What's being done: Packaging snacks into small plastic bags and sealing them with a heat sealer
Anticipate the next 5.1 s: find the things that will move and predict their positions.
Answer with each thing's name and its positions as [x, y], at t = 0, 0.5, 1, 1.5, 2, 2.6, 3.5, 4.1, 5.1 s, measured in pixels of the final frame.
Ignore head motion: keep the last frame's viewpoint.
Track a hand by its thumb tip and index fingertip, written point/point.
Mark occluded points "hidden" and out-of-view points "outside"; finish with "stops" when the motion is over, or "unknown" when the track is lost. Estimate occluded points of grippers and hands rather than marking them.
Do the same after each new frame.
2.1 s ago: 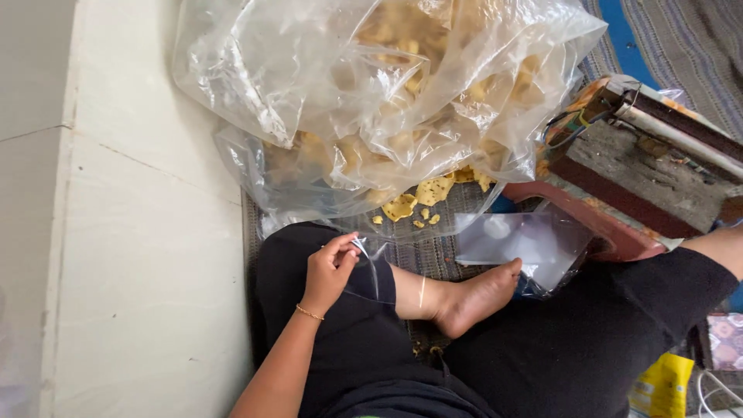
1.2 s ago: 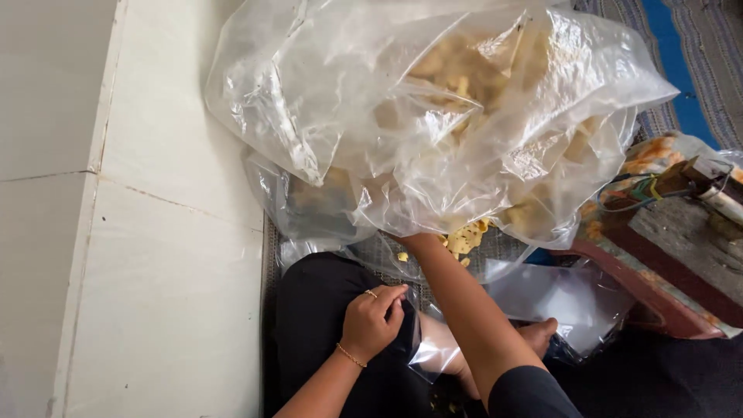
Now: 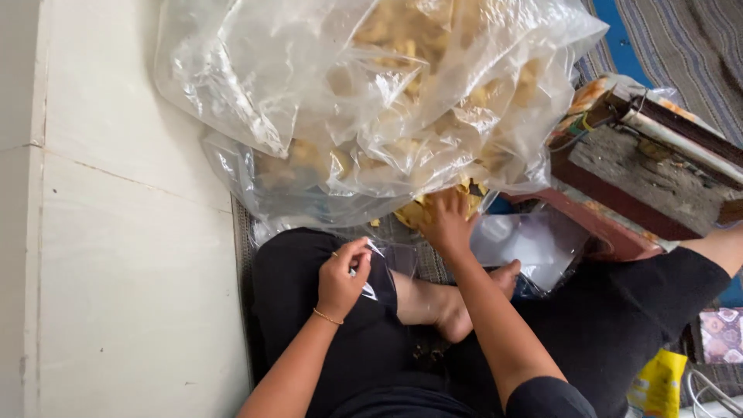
small clear plastic bag: [385, 271] [357, 279] [365, 279] [399, 275] [421, 292] [423, 295] [436, 294] [449, 288] [437, 308]
handful of curled yellow crackers: [427, 209] [421, 212] [445, 224] [449, 274] [447, 283] [459, 316] [467, 285] [485, 295] [437, 308]
left hand: [366, 256]/[368, 238] [312, 258]/[326, 245] [345, 269]/[353, 254] [379, 256]/[393, 257] [405, 272]/[419, 263] [411, 267]/[419, 259] [421, 283]/[435, 258] [428, 282]/[438, 260] [441, 332]/[439, 251]
right hand: [415, 223]/[434, 198] [418, 229]/[413, 216] [455, 245]/[454, 227] [467, 297]/[467, 287] [476, 306]/[464, 294] [485, 344]/[479, 337] [489, 308]/[489, 304] [511, 310]/[495, 269] [468, 302]/[466, 302]

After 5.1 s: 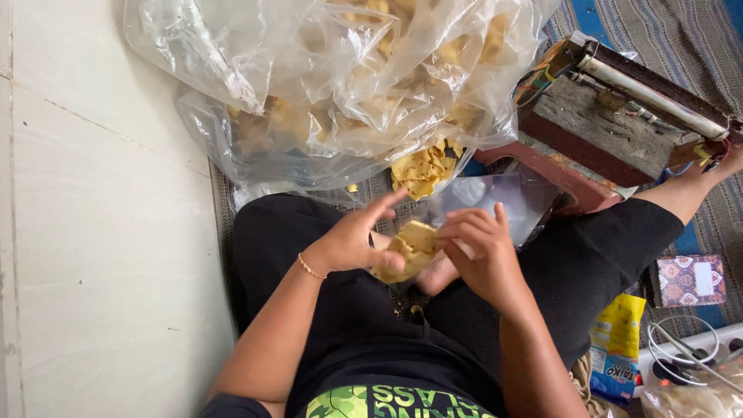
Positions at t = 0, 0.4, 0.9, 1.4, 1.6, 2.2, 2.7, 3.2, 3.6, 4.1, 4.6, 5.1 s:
small clear plastic bag: [409, 251] [408, 288] [399, 292] [342, 218] [339, 217] [342, 212] [342, 207] [340, 207] [339, 203] stops
large clear plastic sack of crackers: [334, 79] [334, 79] [334, 79] [347, 44] [344, 46] [351, 63] [360, 72] [354, 69] [354, 66] [348, 59] [345, 65] [345, 65]
handful of curled yellow crackers: [409, 251] [408, 288] [398, 295] [343, 229] [342, 227] [343, 221] [344, 216] [343, 216] [341, 211] stops
left hand: [412, 270]/[411, 198] [403, 305]/[419, 269] [399, 310]/[415, 280] [345, 240]/[343, 224] [335, 235]/[352, 205] [341, 227]/[356, 201] [341, 219]/[359, 194] [336, 218]/[356, 193] [332, 212]/[352, 188] stops
right hand: [438, 244]/[436, 244] [434, 277]/[440, 272] [437, 248]/[432, 252] [385, 118]/[384, 110] [382, 113]/[382, 104] [395, 145]/[396, 142] [388, 167]/[396, 165] [413, 155]/[413, 146] [360, 159]/[369, 152] [341, 165]/[350, 154] [378, 169]/[377, 151] [380, 185]/[370, 163]

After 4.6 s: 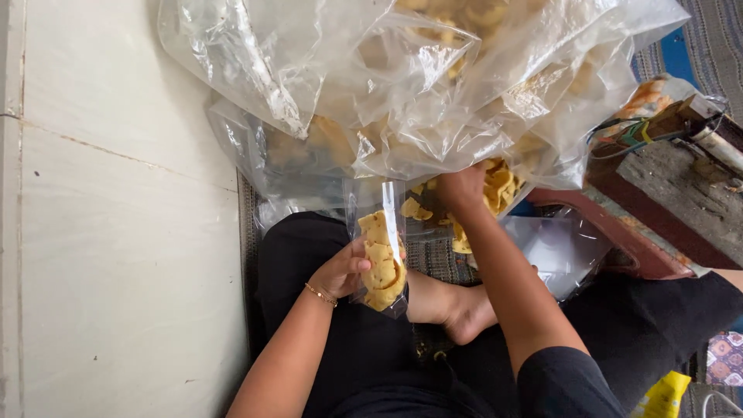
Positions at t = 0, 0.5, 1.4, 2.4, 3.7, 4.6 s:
small clear plastic bag: [378, 250] [379, 248] [379, 235] [435, 319] [510, 327] [713, 294]
handful of curled yellow crackers: [381, 261] [382, 258] [381, 245] hidden hidden hidden
left hand: [372, 264]/[395, 230] [371, 261]/[396, 227] [388, 260]/[397, 224] [447, 323]/[456, 286] [477, 313]/[478, 312] [702, 253]/[688, 253]
right hand: [418, 197]/[419, 175] [416, 212]/[408, 184] [400, 205]/[405, 202] [473, 301]/[471, 290] [550, 334]/[555, 338] outside

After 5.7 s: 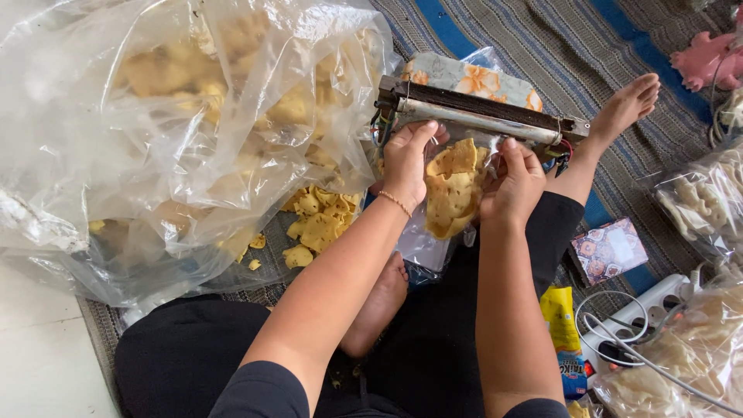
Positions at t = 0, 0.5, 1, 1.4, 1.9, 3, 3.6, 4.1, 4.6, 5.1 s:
small clear plastic bag: [456, 180] [417, 280] [381, 324] [355, 323] [357, 340] outside stops
small clear plastic bag: hidden hidden hidden hidden hidden [383, 269] [321, 339] [227, 322] [218, 373] [293, 324]
handful of yellow crackers: hidden hidden hidden hidden hidden hidden hidden [324, 235] [337, 247] [309, 331]
left hand: [434, 125]/[432, 127] [411, 260]/[412, 259] [338, 298]/[345, 300] [285, 338]/[305, 291] [304, 384]/[316, 338] [372, 306]/[374, 282] [299, 352]/[300, 324] [193, 353]/[195, 347] [186, 352]/[201, 358] [268, 319]/[283, 307]
right hand: [512, 143]/[511, 147] [422, 258]/[420, 249] [431, 295]/[424, 298] [360, 364]/[362, 320] [363, 382]/[354, 367] [407, 289]/[403, 254] [350, 327]/[343, 325] [335, 250]/[322, 239] [345, 264]/[334, 252] [328, 353]/[325, 340]

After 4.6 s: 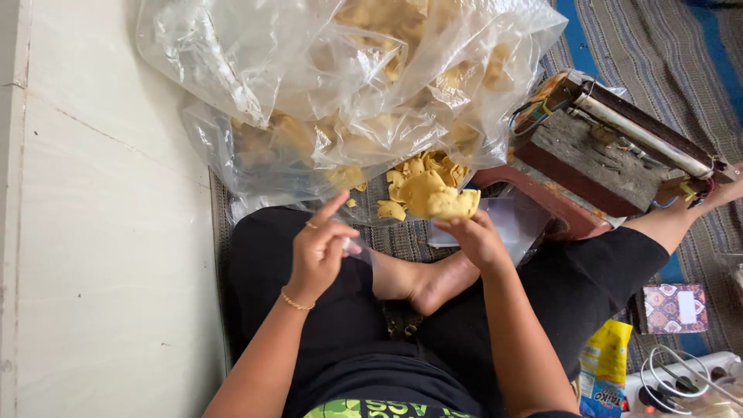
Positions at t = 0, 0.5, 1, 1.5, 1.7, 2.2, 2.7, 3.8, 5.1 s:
small clear plastic bag: [358, 258] [416, 247] [454, 261] [452, 256] [448, 258] [446, 250] [435, 250] [385, 267] [423, 304]
handful of yellow crackers: [450, 204] [445, 252] [472, 261] [473, 246] [456, 255] [447, 245] [433, 242] [386, 280] [409, 334]
pale yellow crackers: hidden hidden hidden hidden hidden hidden hidden [427, 184] [439, 272]
left hand: [336, 232]/[350, 240] [395, 236]/[413, 230] [434, 238]/[445, 240] [431, 247]/[447, 236] [434, 256]/[451, 238] [427, 252]/[446, 223] [427, 250]/[441, 221] [387, 282]/[391, 238] [422, 295]/[436, 276]
right hand: [453, 221]/[445, 208] [457, 276]/[458, 263] [505, 266]/[498, 263] [523, 256]/[519, 253] [491, 258]/[485, 255] [480, 258]/[475, 255] [439, 272]/[439, 256] [414, 208]/[405, 197] [465, 254]/[451, 249]

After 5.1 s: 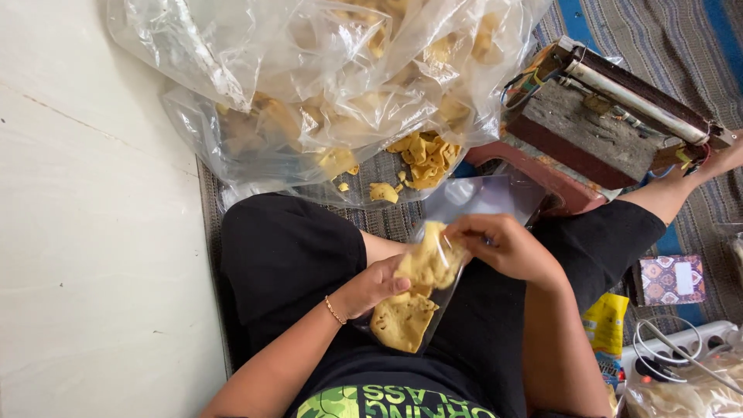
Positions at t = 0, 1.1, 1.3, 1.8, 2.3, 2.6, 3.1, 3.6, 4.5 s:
small clear plastic bag: [414, 290] [414, 294] [409, 316] [403, 321] [412, 288] [438, 266] [448, 266] [452, 260] [427, 278]
handful of yellow crackers: [402, 320] [400, 324] [395, 346] [391, 347] [402, 316] [420, 293] [431, 291] [435, 282] [417, 300]
pale yellow crackers: [430, 258] [427, 273] [425, 296] [415, 305] [422, 265] [450, 245] [464, 247] [465, 241] [436, 260]
left hand: [414, 282]/[429, 262] [422, 288]/[430, 259] [421, 321]/[430, 272] [415, 316]/[433, 280] [426, 269]/[440, 227] [430, 284]/[442, 220] [436, 294]/[448, 229] [425, 271]/[439, 237] [433, 249]/[448, 234]
right hand: [456, 239]/[441, 234] [439, 260]/[442, 255] [439, 292]/[438, 281] [433, 285]/[435, 287] [441, 250]/[443, 248] [471, 235]/[474, 233] [495, 255]/[499, 250] [495, 244]/[496, 238] [453, 244]/[454, 243]

